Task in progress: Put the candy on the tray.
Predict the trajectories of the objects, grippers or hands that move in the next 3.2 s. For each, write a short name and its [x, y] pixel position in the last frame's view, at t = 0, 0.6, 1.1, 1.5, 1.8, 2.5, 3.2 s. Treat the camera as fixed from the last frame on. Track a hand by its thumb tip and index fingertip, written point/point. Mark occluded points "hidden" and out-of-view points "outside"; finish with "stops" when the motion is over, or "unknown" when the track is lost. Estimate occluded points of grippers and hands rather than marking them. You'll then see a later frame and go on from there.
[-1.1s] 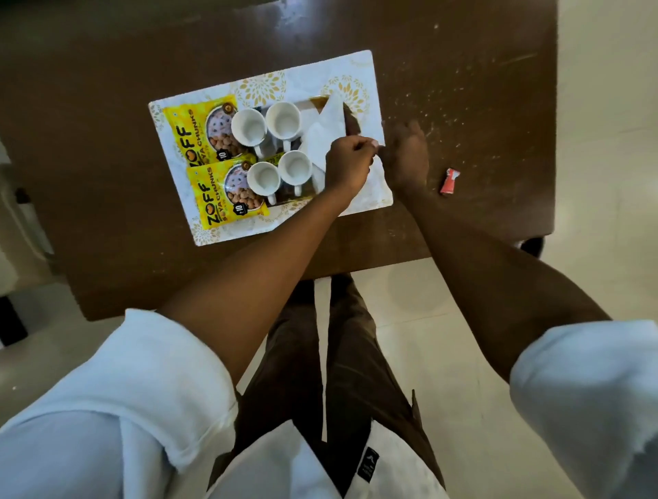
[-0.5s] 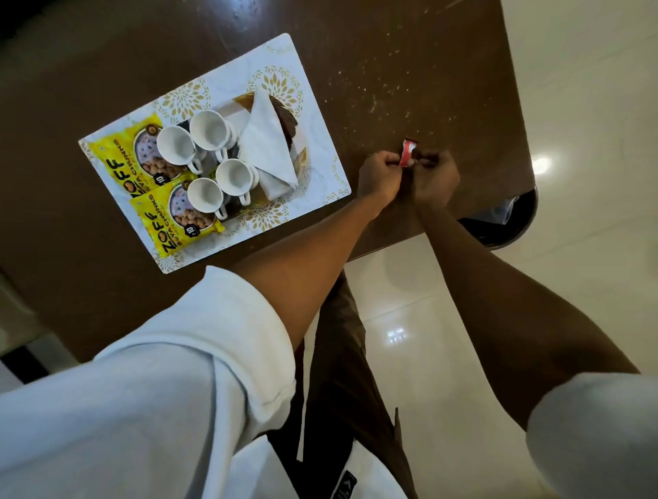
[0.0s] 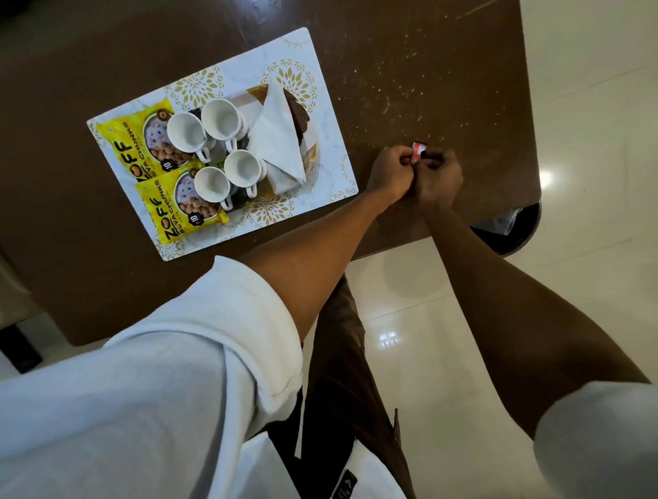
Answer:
small red wrapped candy: [418, 151] [396, 158] [397, 154] [395, 162] [386, 152] [316, 123] [313, 124]
left hand: [408, 167]/[410, 155] [383, 158]/[382, 152] [389, 146]/[385, 149] [375, 150]/[379, 144] [377, 160]/[379, 154] [327, 145]/[326, 132] [324, 144]/[323, 132]
right hand: [422, 164]/[429, 153] [406, 166]/[410, 158] [404, 164]/[406, 158] [412, 157]/[417, 155] [396, 159]/[399, 149] [338, 125]/[333, 115] [338, 131]/[340, 122]

